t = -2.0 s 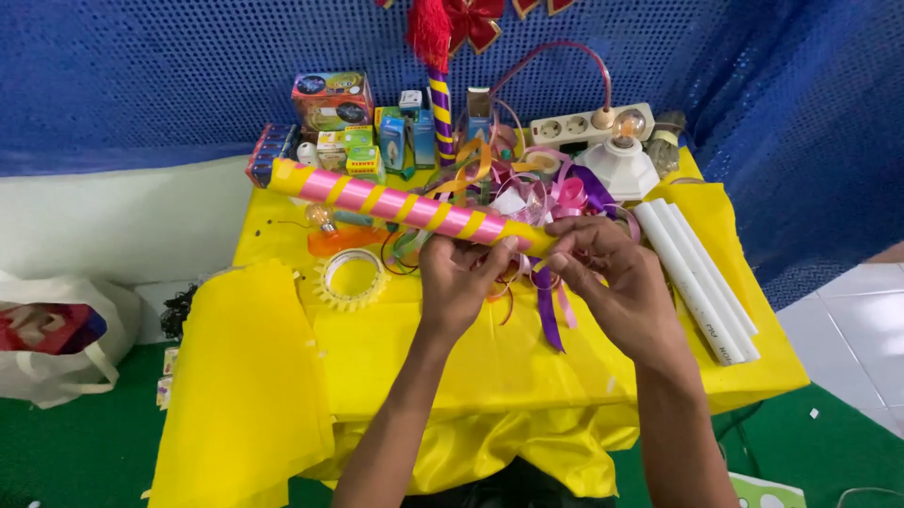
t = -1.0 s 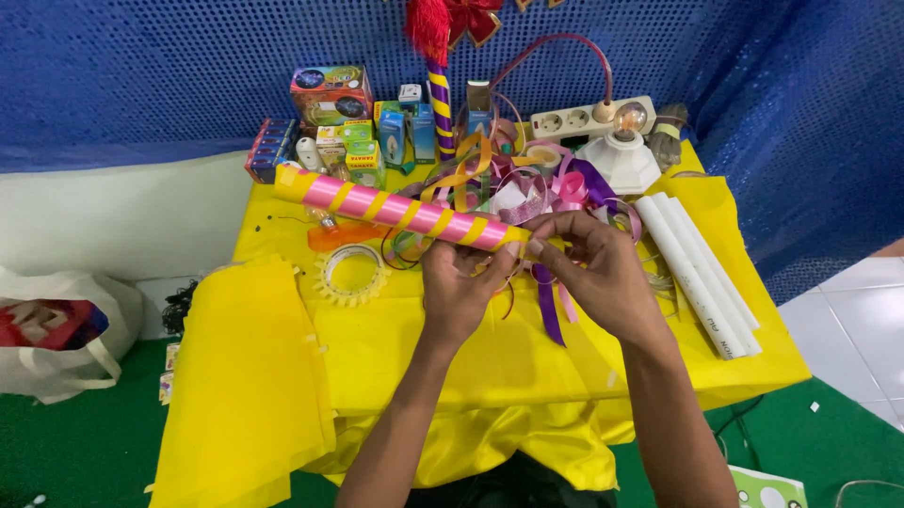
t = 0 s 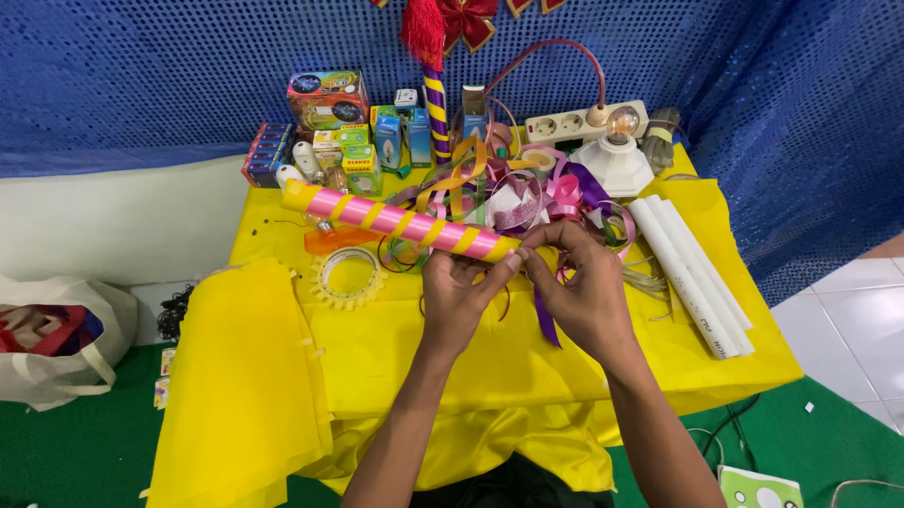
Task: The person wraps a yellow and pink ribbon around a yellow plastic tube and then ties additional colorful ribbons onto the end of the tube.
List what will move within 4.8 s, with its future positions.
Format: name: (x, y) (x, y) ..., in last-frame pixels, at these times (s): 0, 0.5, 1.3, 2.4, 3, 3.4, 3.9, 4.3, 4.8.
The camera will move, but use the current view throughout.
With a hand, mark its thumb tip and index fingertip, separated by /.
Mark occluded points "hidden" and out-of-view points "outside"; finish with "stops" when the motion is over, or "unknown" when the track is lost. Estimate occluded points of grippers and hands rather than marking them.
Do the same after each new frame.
yellow tube wrapped in pink ribbon: (410, 224) (409, 240) (424, 251) (424, 223) (418, 210) stops
left hand: (527, 268)/(499, 239) (521, 265)/(495, 241) (517, 275)/(486, 248) (505, 240)/(481, 217) (495, 222)/(471, 208) (498, 224)/(466, 201) stops
right hand: (525, 253)/(523, 246) (543, 252)/(530, 244) (526, 274)/(531, 248) (507, 221)/(527, 209) (505, 212)/(497, 206) (501, 209)/(501, 209) (496, 210)/(496, 207) (495, 210)/(501, 205) (501, 211)/(507, 199)

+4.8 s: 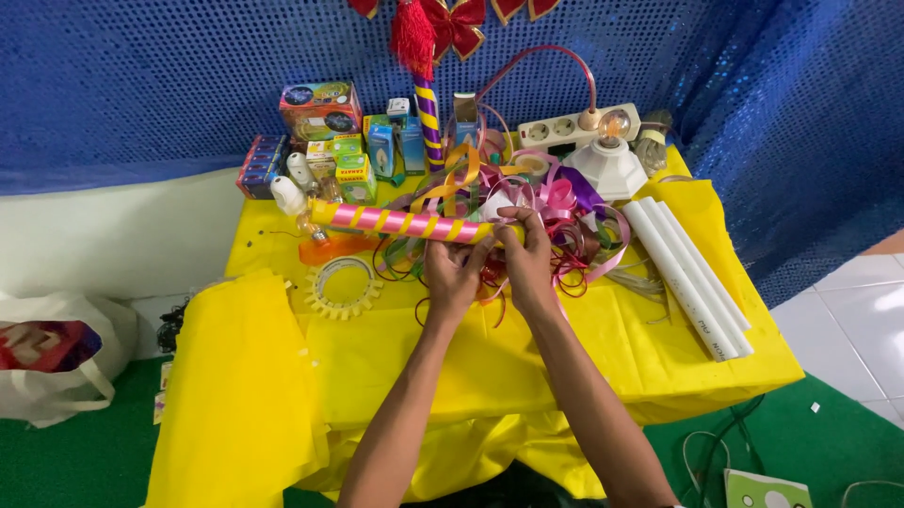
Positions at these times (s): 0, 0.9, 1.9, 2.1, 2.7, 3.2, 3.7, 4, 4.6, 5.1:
left hand: (499, 239)/(465, 217) (493, 236)/(467, 222) (496, 239)/(468, 222) (494, 244)/(467, 227) (492, 240)/(469, 227) (496, 243)/(470, 226) (499, 241)/(466, 222) (495, 244)/(468, 228) (497, 246)/(468, 231) (478, 258)/(453, 237)
right hand: (496, 223)/(501, 211) (498, 230)/(510, 204) (497, 222)/(523, 202) (498, 220)/(525, 202) (499, 223)/(528, 202) (504, 222)/(529, 208) (499, 222)/(527, 206) (500, 222)/(527, 208) (497, 222)/(524, 210) (487, 264)/(500, 244)

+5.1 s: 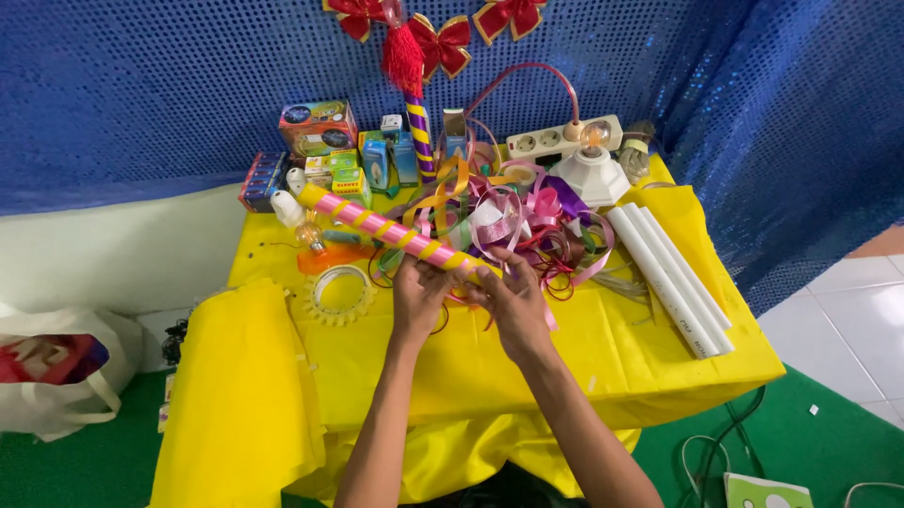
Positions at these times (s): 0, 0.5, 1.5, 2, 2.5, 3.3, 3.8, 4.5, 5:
yellow tube wrapped in pink ribbon: (400, 237) (370, 268) (384, 237) (266, 212) (169, 227) (429, 310) (427, 353) (445, 373) (444, 360)
sheer green ribbon: (460, 233) (460, 233) (441, 235) (413, 184) (429, 186) (596, 251) (567, 263) (574, 254) (544, 244)
left hand: (469, 265)/(445, 245) (311, 242)/(354, 234) (425, 210)/(426, 212) (292, 170)/(286, 172) (156, 177)/(157, 192) (477, 304)/(471, 300) (452, 326)/(462, 318) (471, 329)/(486, 316) (485, 329)/(484, 309)
right hand: (480, 270)/(493, 252) (442, 321)/(458, 302) (433, 210)/(429, 210) (510, 191)/(507, 208) (616, 183)/(622, 216) (476, 321)/(467, 287) (520, 326)/(513, 310) (494, 306)/(493, 288) (487, 304)/(500, 273)

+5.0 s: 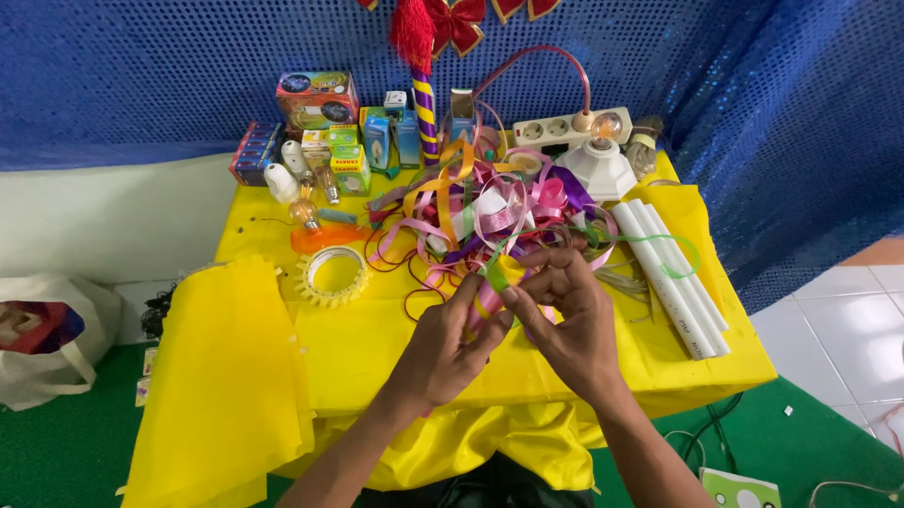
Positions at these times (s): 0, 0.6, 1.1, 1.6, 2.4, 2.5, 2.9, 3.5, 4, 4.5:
yellow tube wrapped in pink ribbon: (463, 346) (429, 345) (430, 347) (429, 347) (450, 344) (453, 344) (453, 343) (445, 349) (438, 369) (427, 371)
sheer green ribbon: (568, 233) (564, 234) (566, 236) (569, 234) (567, 233) (567, 232) (568, 235) (566, 236) (563, 235) (546, 234)
left hand: (509, 316)/(505, 296) (504, 313)/(491, 305) (501, 313)/(489, 319) (504, 309)/(488, 321) (502, 299)/(484, 337) (499, 298)/(491, 342) (490, 296)/(498, 340) (495, 302)/(490, 346) (510, 334)/(492, 365) (527, 363)/(484, 370)
right hand: (509, 290)/(525, 260) (510, 296)/(513, 286) (516, 316)/(516, 286) (512, 316)/(517, 290) (512, 316)/(516, 286) (511, 318)/(514, 287) (508, 319)/(510, 289) (517, 323)/(521, 287) (522, 305)/(504, 299) (541, 309)/(512, 310)

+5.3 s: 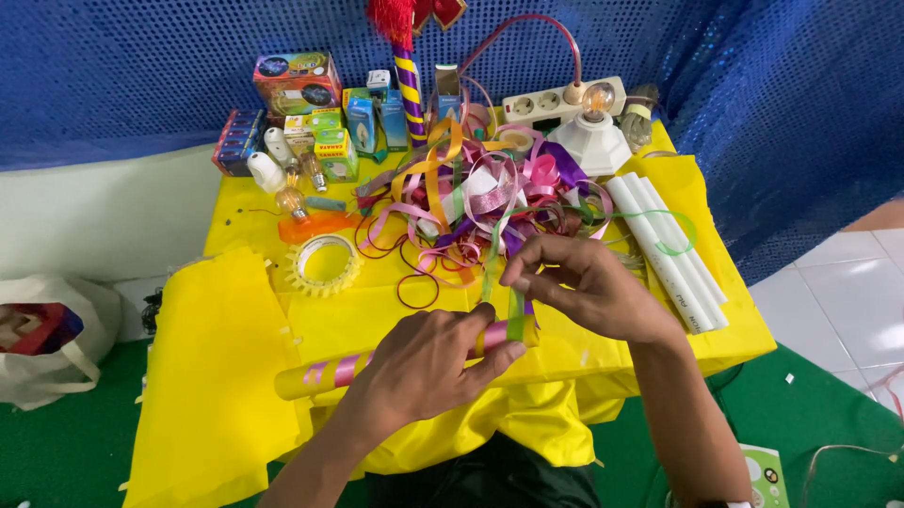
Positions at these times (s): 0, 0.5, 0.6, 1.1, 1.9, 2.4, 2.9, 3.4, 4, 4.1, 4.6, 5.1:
yellow tube wrapped in pink ribbon: (410, 357) (407, 352) (410, 347) (428, 328) (429, 314) (426, 314) (431, 315) (437, 319) (438, 324) stops
sheer green ribbon: (530, 219) (527, 217) (527, 217) (536, 212) (545, 229) (543, 230) (544, 228) (545, 224) (546, 223) (545, 224) (548, 225) (553, 223)
left hand: (519, 347)/(483, 343) (505, 339)/(485, 337) (502, 333)/(482, 335) (479, 296)/(472, 321) (474, 264)/(482, 292) (463, 262)/(480, 286) (475, 270)/(469, 302) (482, 267)/(487, 290) (486, 264)/(489, 293) (486, 261)/(490, 290) (493, 264)/(482, 308) (487, 270)/(478, 322)
right hand: (516, 281)/(507, 285) (513, 278)/(505, 276) (514, 284)/(502, 280) (505, 283)/(503, 283) (508, 253)/(502, 248) (521, 257)/(518, 260) (512, 260)/(510, 269) (523, 262)/(505, 265) (510, 269)/(504, 265) (510, 269)/(504, 268) (501, 279)/(496, 274) (503, 271)/(497, 252)

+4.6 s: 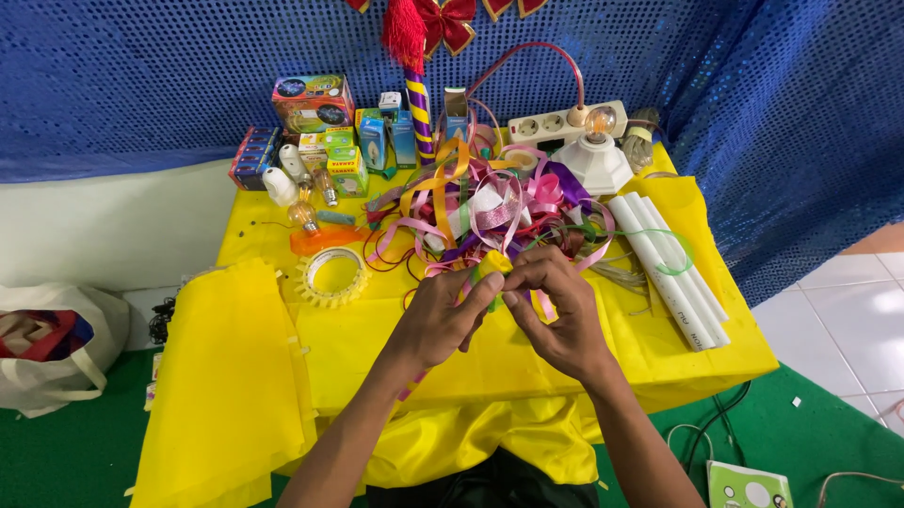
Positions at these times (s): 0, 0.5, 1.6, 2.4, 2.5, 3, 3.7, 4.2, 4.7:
yellow tube wrapped in pink ribbon: (448, 332) (449, 336) (412, 332) (404, 333) (395, 338) (439, 361) (437, 370) (434, 359) (438, 336)
sheer green ribbon: (554, 237) (559, 236) (556, 232) (546, 234) (552, 228) (600, 224) (585, 226) (598, 222) (594, 226)
left hand: (502, 273)/(490, 316) (495, 279)/(486, 330) (500, 287)/(475, 309) (488, 304)/(467, 301) (486, 310)/(471, 304) (529, 334)/(505, 354) (518, 344)/(514, 329) (525, 323)/(504, 339) (534, 299)/(506, 300)
right hand: (508, 288)/(503, 283) (511, 281)/(505, 262) (512, 291)/(511, 286) (505, 288)/(510, 270) (510, 243)/(511, 220) (349, 231)/(353, 225) (325, 257)/(327, 260) (327, 218)/(321, 217) (554, 280)/(548, 274)

